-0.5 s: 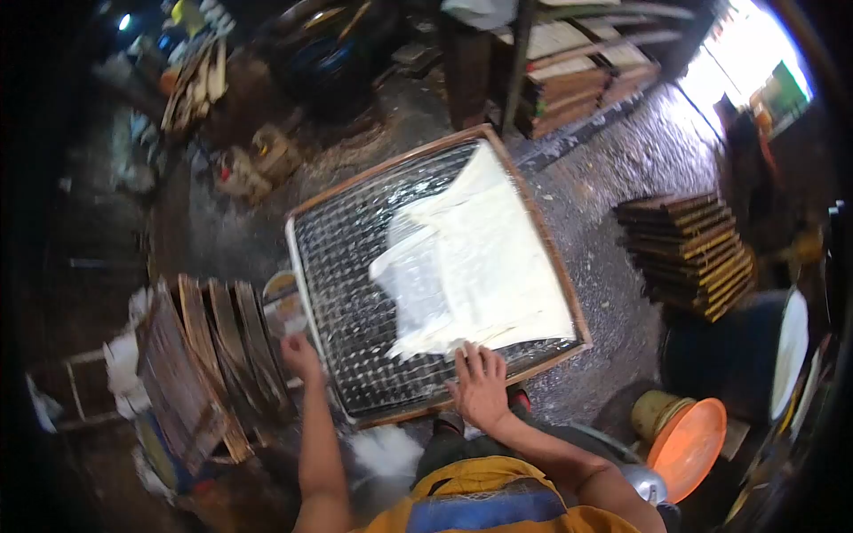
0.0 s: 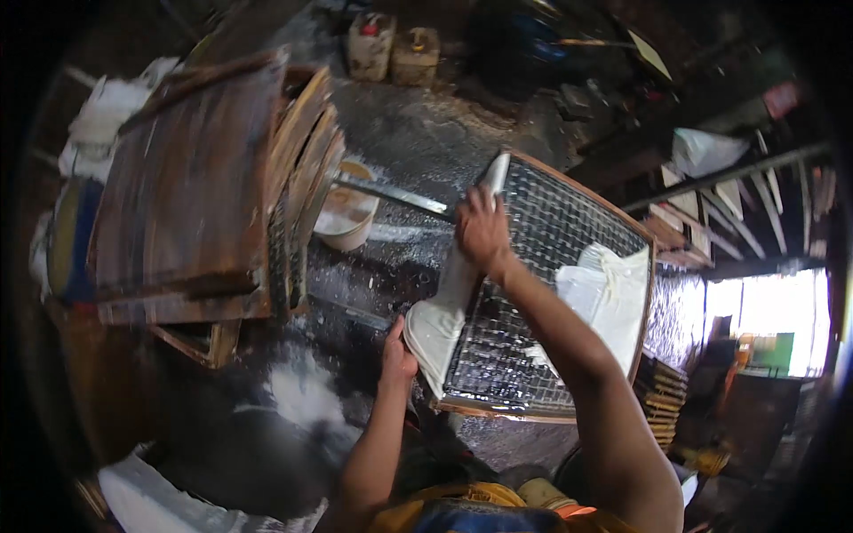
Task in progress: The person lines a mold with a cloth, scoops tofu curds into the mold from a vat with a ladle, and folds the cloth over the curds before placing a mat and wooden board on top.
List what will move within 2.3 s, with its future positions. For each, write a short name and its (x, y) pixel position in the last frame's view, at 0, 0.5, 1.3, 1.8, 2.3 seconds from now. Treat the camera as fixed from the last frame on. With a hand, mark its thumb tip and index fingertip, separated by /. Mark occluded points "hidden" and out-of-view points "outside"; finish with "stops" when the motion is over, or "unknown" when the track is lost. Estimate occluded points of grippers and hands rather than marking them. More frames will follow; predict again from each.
white cloth: (450, 313) (427, 278) (619, 321) (623, 338) (560, 383)
left hand: (403, 315)/(419, 310) (466, 334)/(464, 316) (585, 272)/(576, 240) (567, 389)/(562, 361) (259, 390)/(252, 375)
right hand: (463, 222)/(464, 203) (474, 200)/(472, 192) (598, 366)/(613, 345) (577, 402)/(587, 384) (274, 326)/(300, 310)

